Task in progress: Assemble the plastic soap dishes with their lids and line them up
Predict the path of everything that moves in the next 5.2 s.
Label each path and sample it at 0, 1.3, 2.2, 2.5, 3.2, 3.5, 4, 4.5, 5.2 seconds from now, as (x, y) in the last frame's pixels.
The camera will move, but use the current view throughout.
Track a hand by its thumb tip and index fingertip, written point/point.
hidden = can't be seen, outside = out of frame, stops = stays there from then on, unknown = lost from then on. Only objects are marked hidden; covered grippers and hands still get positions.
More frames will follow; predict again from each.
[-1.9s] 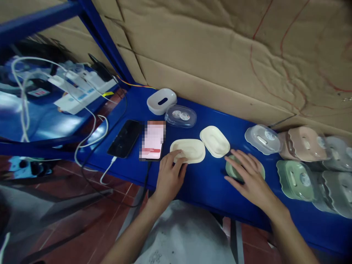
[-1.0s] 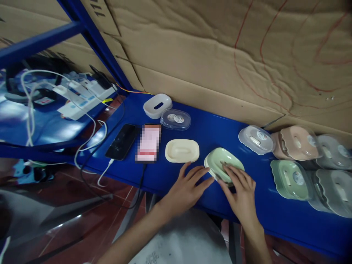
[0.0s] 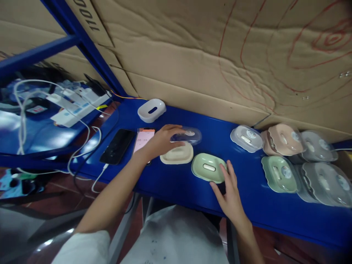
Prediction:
small green soap dish: (209, 167) (210, 168) (209, 169) (212, 170) (251, 164) stops
small cream drip tray: (177, 153) (177, 153) (177, 153) (177, 153) (190, 161) (190, 160) (191, 158) (191, 158) hidden
small grey soap dish: (152, 110) (152, 110) (152, 110) (152, 110) (152, 110) (152, 110) (152, 110) (175, 120) (192, 156)
small clear lid with sticker: (187, 135) (211, 165) (210, 167) (213, 169) (252, 162) stops
small clear lid with sticker: hidden (188, 141) (188, 141) (188, 141) (190, 143) (190, 149) (197, 143) (211, 138) (211, 139)
left hand: (183, 142)/(185, 131) (206, 178)/(209, 167) (200, 178)/(205, 169) (195, 175)/(200, 163) (184, 173)/(191, 166) (182, 168)/(188, 158) (173, 148)/(177, 135) (168, 128)/(172, 123) (186, 168)/(190, 165)
right hand: (212, 183)/(220, 165) (216, 183)/(221, 166) (217, 184)/(216, 170) (221, 186)/(222, 173) (200, 158)/(197, 143) (204, 165)/(198, 155) (207, 162)/(205, 147) (212, 159)/(216, 142) (204, 170)/(198, 163)

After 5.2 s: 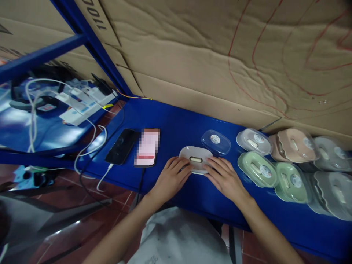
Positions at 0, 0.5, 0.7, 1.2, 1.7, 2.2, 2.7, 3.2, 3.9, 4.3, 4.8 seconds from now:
small green soap dish: (257, 169) (257, 169) (257, 169) (257, 169) (257, 169) (257, 169) (257, 169) (257, 169) (246, 169) (216, 156) (215, 155)
small grey soap dish: (196, 159) (195, 160) (195, 159) (195, 158) (193, 157) (196, 160) (195, 159) (197, 157) (201, 154) (189, 130) (187, 129)
small clear lid with sticker: (259, 168) (259, 168) (259, 168) (259, 168) (259, 168) (259, 168) (259, 168) (259, 168) (250, 168) (224, 147) (218, 140)
small clear lid with sticker: (216, 142) (216, 142) (216, 142) (216, 142) (215, 143) (195, 157) (195, 156) (197, 157) (202, 161) (189, 130) (176, 118)
left hand: (190, 171)/(194, 168) (189, 173)/(193, 169) (186, 172)/(193, 168) (184, 172)/(194, 167) (187, 168)/(188, 159) (189, 171)/(187, 151) (188, 170)/(186, 154) (192, 169)/(189, 150) (193, 164)/(197, 152) (184, 134)/(186, 123) (181, 128)/(183, 122)
right hand: (208, 174)/(202, 167) (207, 175)/(199, 169) (206, 174)/(199, 168) (206, 172)/(202, 161) (220, 159)/(219, 146) (209, 173)/(197, 163) (207, 173)/(195, 164) (205, 173)/(198, 160) (240, 173)/(243, 159) (224, 143)/(223, 132) (211, 153)/(210, 145)

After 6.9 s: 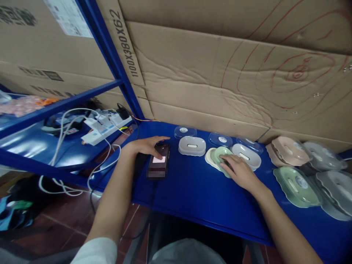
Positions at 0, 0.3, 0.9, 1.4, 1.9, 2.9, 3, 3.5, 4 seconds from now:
small green soap dish: (221, 158) (221, 158) (220, 157) (221, 155) (216, 140) stops
small cream drip tray: (210, 157) (210, 157) (210, 157) (210, 157) (216, 156) (219, 179) stops
small cream drip tray: hidden hidden hidden hidden (196, 156) (196, 156) (196, 156) (200, 157) (208, 165)
small grey soap dish: (246, 156) (246, 156) (246, 156) (246, 156) (246, 156) (241, 152) (240, 150) (241, 155) (241, 158)
left hand: (161, 158)/(169, 139) (161, 160)/(171, 141) (168, 152)/(172, 137) (190, 156)/(195, 147) (195, 146)/(197, 145) (188, 145)/(191, 144) (185, 136)/(191, 137) (188, 160)/(191, 154) (213, 197)/(212, 175)
right hand: (221, 165)/(218, 158) (221, 165)/(218, 158) (220, 167)/(218, 158) (223, 164)/(217, 154) (216, 169)/(213, 160) (243, 154)/(241, 149) (245, 153)/(241, 147) (230, 162)/(227, 159) (248, 162)/(244, 155)

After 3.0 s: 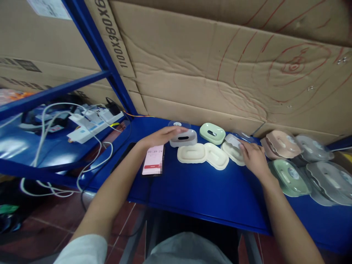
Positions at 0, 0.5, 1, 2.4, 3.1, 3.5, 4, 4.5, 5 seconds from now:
small cream drip tray: (192, 153) (196, 152) (205, 159) stops
small grey soap dish: (236, 144) (237, 148) (241, 154) (228, 158) stops
large green soap dish: (290, 178) (290, 178) (290, 178) (259, 170) (244, 167) (232, 146) stops
large clear lid with sticker: (291, 175) (291, 175) (291, 175) (262, 165) (266, 170) stops
large pink soap dish: (283, 144) (283, 144) (283, 144) (283, 144) (283, 144) (283, 144) (278, 143) (247, 147) (250, 150)
large clear lid with sticker: (285, 142) (285, 142) (285, 142) (285, 142) (285, 142) (285, 142) (280, 139) (249, 141) (257, 144)
left hand: (181, 131)/(187, 132) (185, 155)/(187, 150) (210, 191)/(209, 169) (208, 192)/(211, 174) (208, 192)/(211, 175) (208, 192)/(211, 175) (208, 192)/(211, 175) (209, 193)/(211, 175) (199, 182)/(200, 168)
right hand: (241, 147)/(237, 141) (226, 156)/(223, 153) (244, 156)/(240, 149) (259, 169)/(259, 161) (237, 170)/(230, 161) (258, 146)/(253, 138) (275, 147)/(285, 140) (250, 148)/(256, 140) (246, 151)/(244, 144)

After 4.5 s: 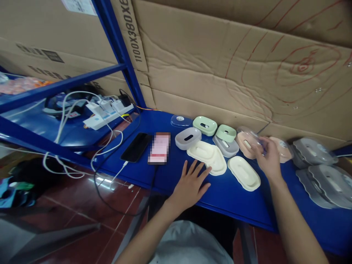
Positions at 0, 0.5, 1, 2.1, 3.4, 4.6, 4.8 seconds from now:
large pink soap dish: (249, 142) (249, 143) (233, 151) stops
large clear lid with sticker: (251, 139) (259, 141) (257, 141) (257, 141) (257, 141) hidden hidden
small pink soap dish: (281, 150) (281, 150) (277, 146) hidden (240, 132) stops
small clear lid with sticker: (282, 147) (282, 147) (278, 144) (257, 139) stops
large grey soap dish: (333, 184) (333, 184) (333, 184) (333, 184) hidden (215, 126) (219, 124)
large clear lid with sticker: (335, 181) (335, 181) (335, 181) (335, 181) hidden (268, 146) (268, 146)
left hand: (209, 184)/(212, 168) (201, 173)/(202, 160) (200, 165)/(202, 160) (197, 168)/(199, 156) (202, 175)/(204, 158) (213, 128)/(206, 113) (215, 132)/(208, 113)
right hand: (252, 145)/(258, 138) (248, 148)/(247, 142) (270, 147)/(275, 139) unknown

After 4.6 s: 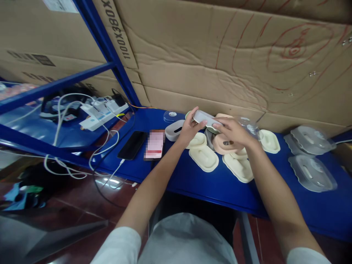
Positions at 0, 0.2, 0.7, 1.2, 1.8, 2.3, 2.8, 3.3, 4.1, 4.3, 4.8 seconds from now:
large grey soap dish: (207, 119) (211, 116) (220, 118) stops
large cream drip tray: hidden (210, 125) (205, 123) (204, 122) stops
grey soap dish with clear lid: (312, 139) (312, 139) (312, 139) (270, 129) (218, 116) (229, 125) (228, 123) (224, 141) (228, 139) stops
left hand: (206, 121)/(199, 107) (208, 125)/(200, 106) (208, 133)/(203, 117) (206, 127)/(204, 116) (210, 132)/(207, 116) (165, 166)/(156, 148) (154, 152)/(142, 134) (144, 138)/(148, 132) (149, 137)/(151, 133) (151, 138)/(152, 134) (156, 145)/(161, 139)
right hand: (214, 124)/(210, 125) (221, 117)/(217, 121) (267, 112)/(268, 106) unknown

